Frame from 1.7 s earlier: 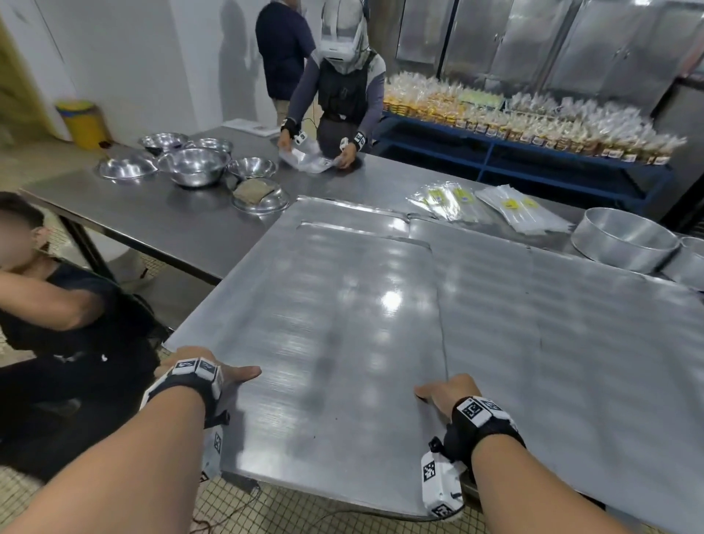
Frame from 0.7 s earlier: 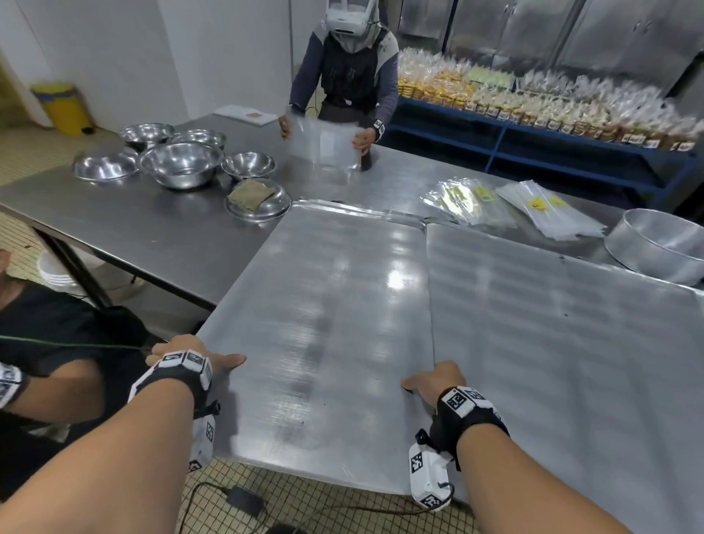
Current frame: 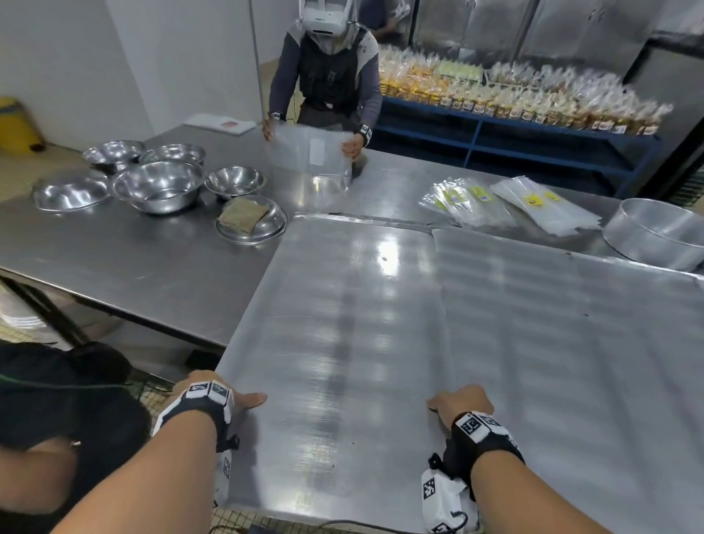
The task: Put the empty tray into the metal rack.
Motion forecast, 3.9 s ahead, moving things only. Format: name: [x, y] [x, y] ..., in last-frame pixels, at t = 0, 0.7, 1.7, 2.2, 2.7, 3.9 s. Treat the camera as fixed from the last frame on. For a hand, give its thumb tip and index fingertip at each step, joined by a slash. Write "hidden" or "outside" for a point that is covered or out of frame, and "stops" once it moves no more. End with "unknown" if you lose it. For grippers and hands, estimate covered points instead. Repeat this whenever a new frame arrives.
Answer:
left hand: [276, 398]/[214, 399] [278, 397]/[224, 390] [272, 377]/[234, 385] [228, 364]/[220, 373] [232, 362]/[223, 386] [267, 360]/[239, 378]
right hand: [431, 406]/[450, 408] [440, 397]/[452, 397] [442, 399]/[458, 405] [436, 398]/[458, 407] [446, 397]/[454, 411] [435, 393]/[460, 410]

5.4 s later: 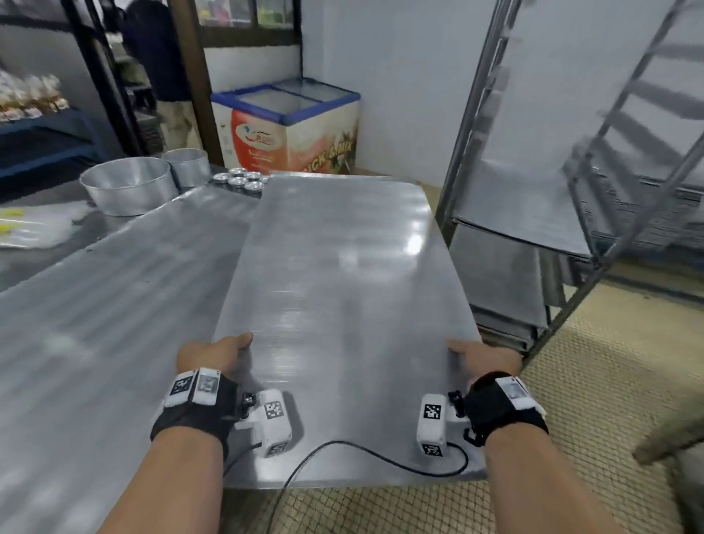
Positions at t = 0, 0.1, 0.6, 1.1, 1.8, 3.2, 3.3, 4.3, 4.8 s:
flat metal baking tray: [347, 297] [360, 304] [432, 326] [503, 323] [524, 304] [518, 223] [519, 219] [530, 199] [528, 196]
left hand: [252, 334]/[234, 358] [262, 335]/[242, 354] [327, 325]/[308, 328] [427, 316]/[397, 321] [463, 295]/[438, 304] [473, 205]/[457, 210] [473, 203]/[457, 207] [508, 241]/[493, 215] [493, 231]/[494, 206]
right hand: [447, 341]/[464, 357] [457, 358]/[480, 375] [525, 411]/[555, 443] [629, 411]/[666, 446] [650, 361]/[684, 383] unknown

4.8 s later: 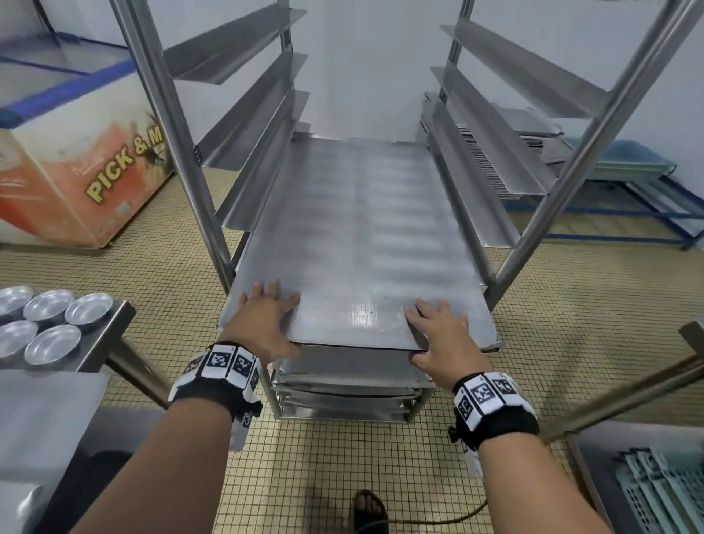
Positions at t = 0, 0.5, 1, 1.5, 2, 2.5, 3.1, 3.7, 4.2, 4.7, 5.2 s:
flat metal baking tray: [361, 229] [361, 201] [360, 192] [362, 195] [362, 195] hidden hidden hidden hidden hidden hidden
left hand: [299, 352]/[298, 288] [310, 294]/[308, 242] [312, 276]/[309, 229] [287, 325]/[289, 268] outside outside outside unknown
right hand: [410, 353]/[406, 303] [404, 297]/[399, 261] [399, 279]/[397, 247] [391, 303]/[395, 264] [161, 451]/[160, 414] outside outside outside outside outside outside

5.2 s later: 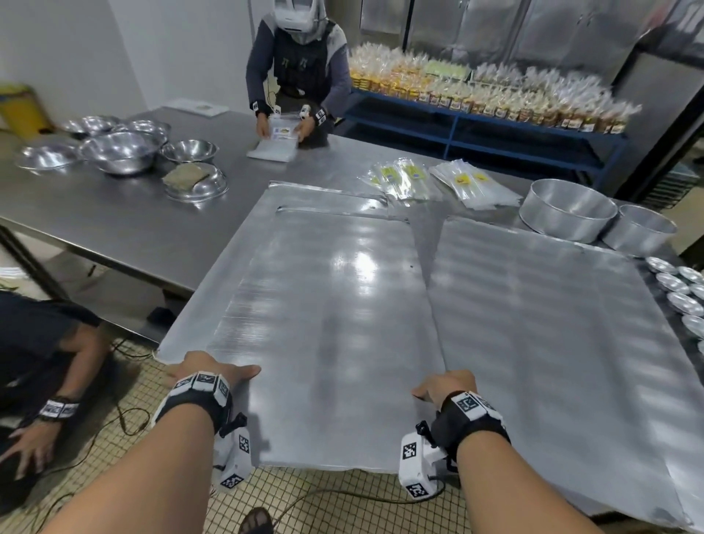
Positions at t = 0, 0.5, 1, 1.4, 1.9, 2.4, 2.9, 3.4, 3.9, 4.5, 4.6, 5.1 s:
flat metal baking tray: [336, 319] [292, 276] [292, 270] [293, 271] [296, 270] [287, 278] [285, 284] [286, 286] [270, 283] [262, 281] [265, 280] [356, 270]
left hand: [269, 370]/[213, 380] [227, 321]/[180, 323] [229, 316]/[189, 318] [233, 313]/[192, 321] [229, 318]/[182, 314] [213, 328]/[171, 320] [214, 332]/[172, 329] [206, 314]/[195, 324] [196, 299]/[172, 313] [183, 291]/[170, 298] [185, 287]/[173, 294] [248, 273]/[239, 272]
right hand: [413, 396]/[432, 392] [365, 347]/[386, 347] [355, 344]/[366, 345] [359, 332]/[359, 338] [355, 335]/[383, 339] [345, 352]/[368, 357] [360, 363]/[385, 365] [363, 354]/[380, 367] [329, 355]/[332, 372] [306, 355]/[318, 368] [310, 356]/[323, 368] [395, 373]/[431, 403]

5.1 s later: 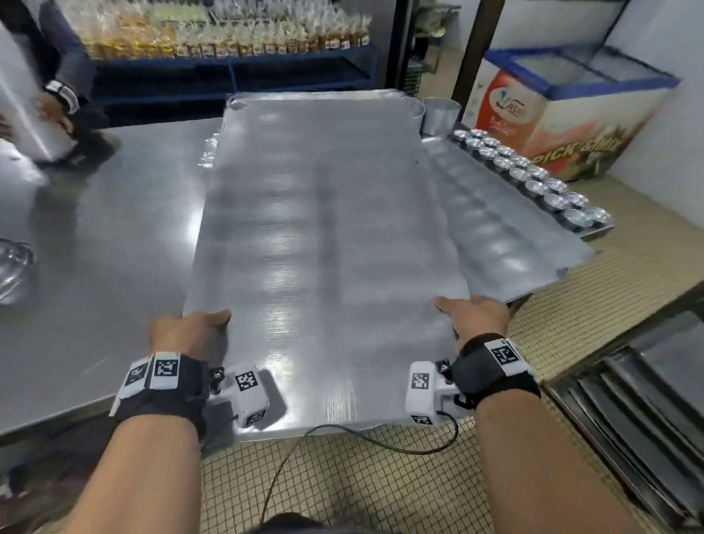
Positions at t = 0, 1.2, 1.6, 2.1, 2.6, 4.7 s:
flat metal baking tray: [327, 242] outside outside outside outside outside
left hand: [228, 312]/[210, 319] [504, 293]/[485, 286] [615, 315]/[587, 310] outside/[660, 358] outside/[703, 340] outside
right hand: [431, 295]/[457, 299] outside outside outside outside outside

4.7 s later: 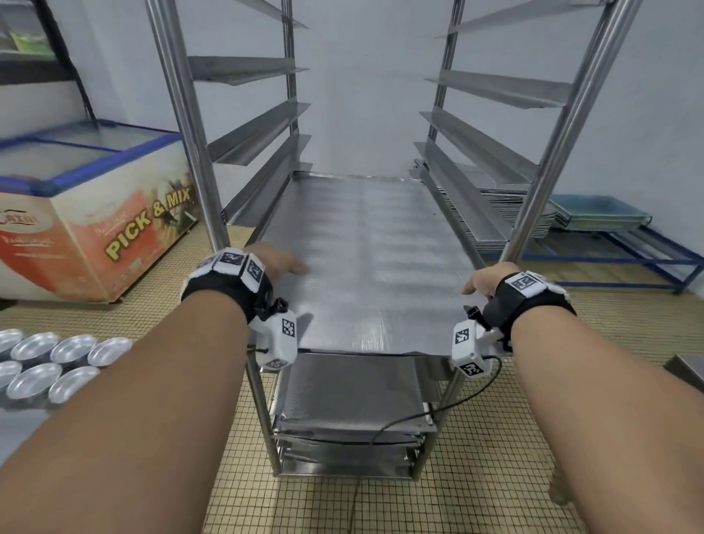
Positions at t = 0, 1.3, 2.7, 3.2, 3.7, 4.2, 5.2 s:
flat metal baking tray: [363, 253] [377, 214] [348, 232] hidden hidden hidden hidden
left hand: [311, 269]/[278, 264] [317, 298]/[323, 264] [87, 486]/[97, 465] outside outside outside outside
right hand: [460, 289]/[469, 282] [431, 295]/[419, 282] [226, 411]/[220, 392] outside outside outside/[49, 469] [17, 495]/[67, 426]

